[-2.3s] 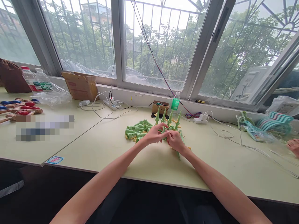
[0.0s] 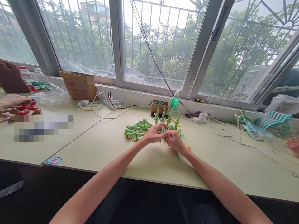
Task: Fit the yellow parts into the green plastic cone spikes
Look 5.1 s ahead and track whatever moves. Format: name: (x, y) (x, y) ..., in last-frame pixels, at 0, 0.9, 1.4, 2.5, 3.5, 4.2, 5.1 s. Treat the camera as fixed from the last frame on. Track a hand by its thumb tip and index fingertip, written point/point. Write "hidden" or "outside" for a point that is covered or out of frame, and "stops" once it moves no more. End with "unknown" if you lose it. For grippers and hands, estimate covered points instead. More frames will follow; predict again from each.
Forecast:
green plastic cone spike: (163, 129) (163, 129) (163, 130) (165, 133) (166, 125) stops
left hand: (170, 132)/(168, 130) (170, 132)/(168, 130) (170, 130)/(168, 129) (169, 127)/(170, 128) (167, 131)/(168, 119) (169, 130)/(163, 134) (168, 128)/(168, 134)
right hand: (165, 131)/(168, 142) (165, 131)/(168, 142) (166, 129)/(168, 140) (167, 129)/(169, 138) (167, 128)/(170, 138) (169, 127)/(171, 138) (169, 128)/(170, 136)

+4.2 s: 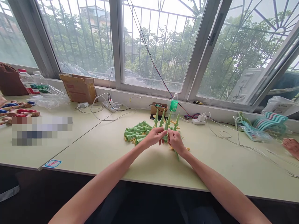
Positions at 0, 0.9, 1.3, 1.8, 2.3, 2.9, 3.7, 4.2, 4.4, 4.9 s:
left hand: (168, 132)/(163, 136) (167, 130)/(167, 136) (167, 130)/(166, 135) (167, 133)/(169, 134) (169, 135)/(167, 136) (170, 134)/(166, 136) (169, 134)/(167, 137) (171, 136)/(170, 137) stops

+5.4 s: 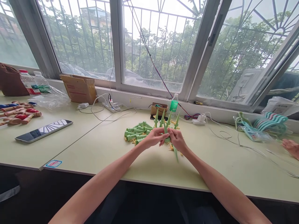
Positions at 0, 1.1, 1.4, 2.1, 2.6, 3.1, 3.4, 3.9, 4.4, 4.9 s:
left hand: (170, 135)/(171, 136) (167, 130)/(165, 137) (167, 131)/(165, 137) (166, 131)/(165, 137) (167, 131)/(166, 137) (166, 130)/(166, 138) (166, 128)/(164, 138) (166, 127)/(163, 136) (164, 124)/(162, 132) (167, 129)/(163, 134)
right hand: (168, 129)/(170, 138) (164, 132)/(169, 138) (163, 133)/(168, 138) (163, 134)/(167, 139) (162, 134)/(166, 139) (160, 135)/(164, 140) (160, 135)/(167, 141) (161, 134)/(168, 142) (168, 128)/(170, 138) (168, 128)/(171, 137)

